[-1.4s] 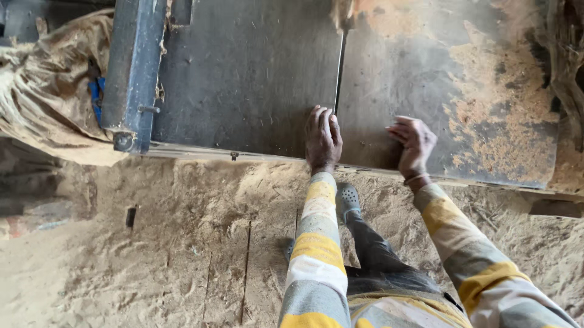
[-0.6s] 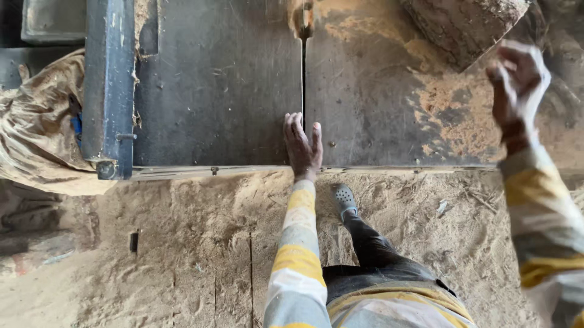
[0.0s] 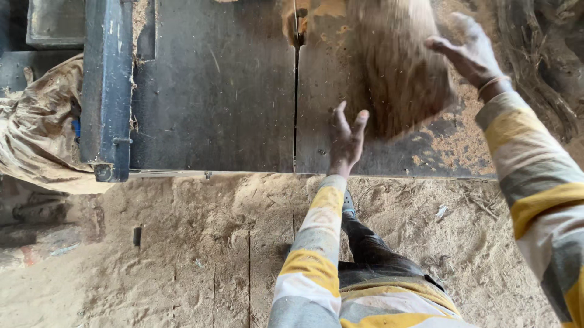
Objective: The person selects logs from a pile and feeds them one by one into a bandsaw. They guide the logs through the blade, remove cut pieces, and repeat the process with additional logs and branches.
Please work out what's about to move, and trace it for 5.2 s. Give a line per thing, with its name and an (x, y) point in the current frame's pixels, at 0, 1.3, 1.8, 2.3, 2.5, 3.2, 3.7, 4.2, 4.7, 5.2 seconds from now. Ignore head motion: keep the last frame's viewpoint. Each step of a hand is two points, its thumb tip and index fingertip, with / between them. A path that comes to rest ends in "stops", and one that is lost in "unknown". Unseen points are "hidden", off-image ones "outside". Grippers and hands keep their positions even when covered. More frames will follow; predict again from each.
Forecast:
thick bark-covered log: (401, 64) (272, 202) (268, 186) (259, 156) (255, 150) (249, 113) (253, 94) (264, 95) (291, 125) (336, 161)
left hand: (362, 115)/(341, 104) (234, 305)/(231, 256) (245, 286)/(228, 241) (262, 284)/(228, 225) (260, 271)/(224, 214) (264, 220)/(227, 167) (269, 183)/(235, 131) (283, 147)/(239, 106) (339, 217)/(285, 180) (389, 276)/(341, 222)
right hand: (428, 39)/(457, 7) (250, 264)/(306, 218) (250, 243)/(295, 202) (235, 253)/(230, 227) (235, 242)/(228, 216) (240, 193)/(235, 181) (243, 152)/(243, 146) (257, 120)/(265, 91) (346, 183)/(354, 172) (401, 220)/(391, 219)

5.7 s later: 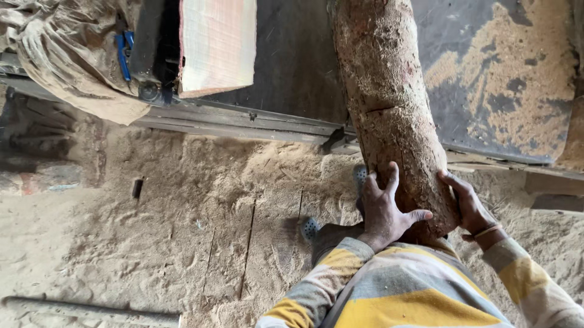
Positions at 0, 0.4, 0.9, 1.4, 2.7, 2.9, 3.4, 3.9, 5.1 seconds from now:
thick bark-covered log: (391, 108) (390, 96) (392, 76) (400, 64) (421, 34) (417, 45) (375, 91) (353, 96) (366, 64)
left hand: (433, 218)/(392, 162) (425, 201)/(391, 147) (407, 180)/(373, 131) (413, 150)/(380, 107) (423, 98)/(385, 71) (422, 108)/(380, 70) (367, 175)/(327, 137) (346, 185)/(308, 143) (375, 112)/(331, 74)
right hand: (445, 173)/(429, 175) (430, 175)/(451, 147) (406, 163)/(444, 121) (415, 127)/(447, 90) (418, 18)/outside (409, 36)/outside (354, 135)/(412, 115) (334, 137)/(385, 119) (410, 61)/(405, 54)

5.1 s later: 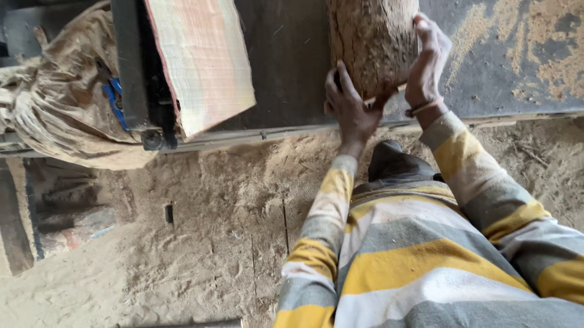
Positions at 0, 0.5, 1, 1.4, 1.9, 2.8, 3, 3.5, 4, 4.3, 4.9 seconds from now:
thick bark-covered log: (374, 41) (374, 13) outside (371, 2) hidden hidden hidden hidden hidden hidden hidden
half log slab with sawn face: (203, 62) (203, 62) (203, 62) (203, 62) (203, 62) (203, 62) (203, 62) (203, 62) (204, 24) (253, 44) (339, 102)
left hand: (395, 93)/(335, 63) (390, 57)/(334, 30) (386, 35)/(330, 3) (380, 10)/outside (574, 231)/(549, 135) outside outside (372, 133)/(293, 85) (224, 89)/(177, 70) (273, 99)/(237, 94) (345, 174)/(350, 157)
right hand: (426, 25)/(417, 16) (581, 15)/(519, 1) (461, 75)/(444, 72) (540, 55)/(467, 68) outside outside outside outside (433, 157)/(393, 160) (408, 137)/(380, 141) (428, 163)/(413, 165)

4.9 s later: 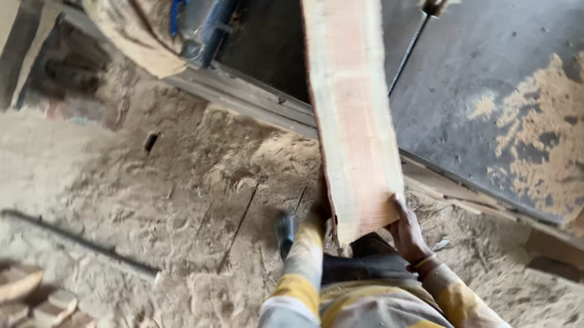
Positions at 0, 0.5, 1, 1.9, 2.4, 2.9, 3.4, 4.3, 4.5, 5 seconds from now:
half log slab with sawn face: (354, 114) (325, 173) (369, 217) (387, 201) (403, 180) (414, 154) (428, 117) (458, 80) (465, 72) (418, 102)
left hand: (328, 171)/(338, 165) (290, 239)/(310, 227) (332, 316)/(306, 270) (376, 296)/(336, 245) (394, 275)/(352, 225) (407, 245)/(370, 201) (423, 214)/(387, 168) (459, 141)/(421, 100) (464, 124)/(427, 84) (391, 163)/(369, 119)
right hand: (398, 199)/(385, 197) (345, 257)/(339, 245) (379, 267)/(361, 255) (383, 247)/(423, 219) (389, 228)/(443, 203) (401, 201)/(456, 177) (415, 166)/(470, 141) (444, 104)/(503, 73) (451, 90)/(514, 58) (387, 130)/(453, 121)

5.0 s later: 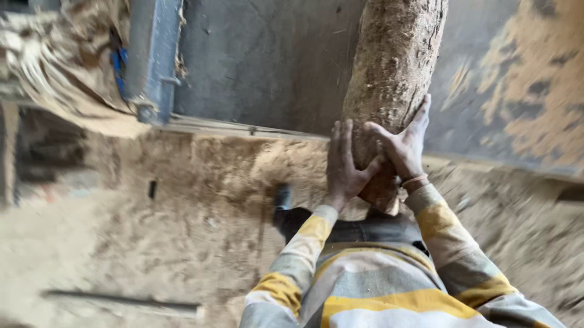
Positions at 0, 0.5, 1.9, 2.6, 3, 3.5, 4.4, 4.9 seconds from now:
half log slab with sawn face: (392, 87) (325, 100) (318, 69) (314, 32) (320, 25) (374, 82) (376, 47) (374, 22)
left hand: (382, 159)/(346, 121) (302, 178)/(272, 128) (327, 109)/(293, 60) (331, 57)/(294, 4) (332, 61)/(294, 13) (393, 153)/(349, 114) (381, 65)/(347, 34) (355, 92)/(325, 64)
right hand: (369, 125)/(435, 95) (290, 130)/(358, 124) (289, 147)/(314, 121) (299, 99)/(319, 68) (310, 105)/(326, 70) (377, 183)/(403, 159) (381, 107)/(410, 74) (399, 51)/(416, 3)

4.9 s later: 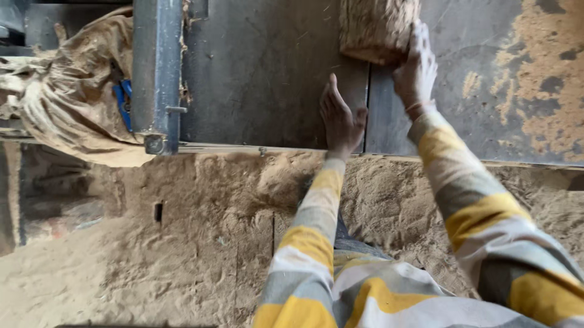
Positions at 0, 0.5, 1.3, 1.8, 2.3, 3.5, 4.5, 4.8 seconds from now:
crooked forked branch: hidden hidden outside (563, 24) (508, 72) (528, 94) (448, 208) (461, 194)
left hand: (364, 100)/(330, 74) (384, 147)/(362, 111) (487, 157)/(468, 109) (502, 127)/(467, 106) (456, 165)/(448, 156) (448, 210)/(445, 212) outside/(375, 321) (377, 311)/(380, 300)

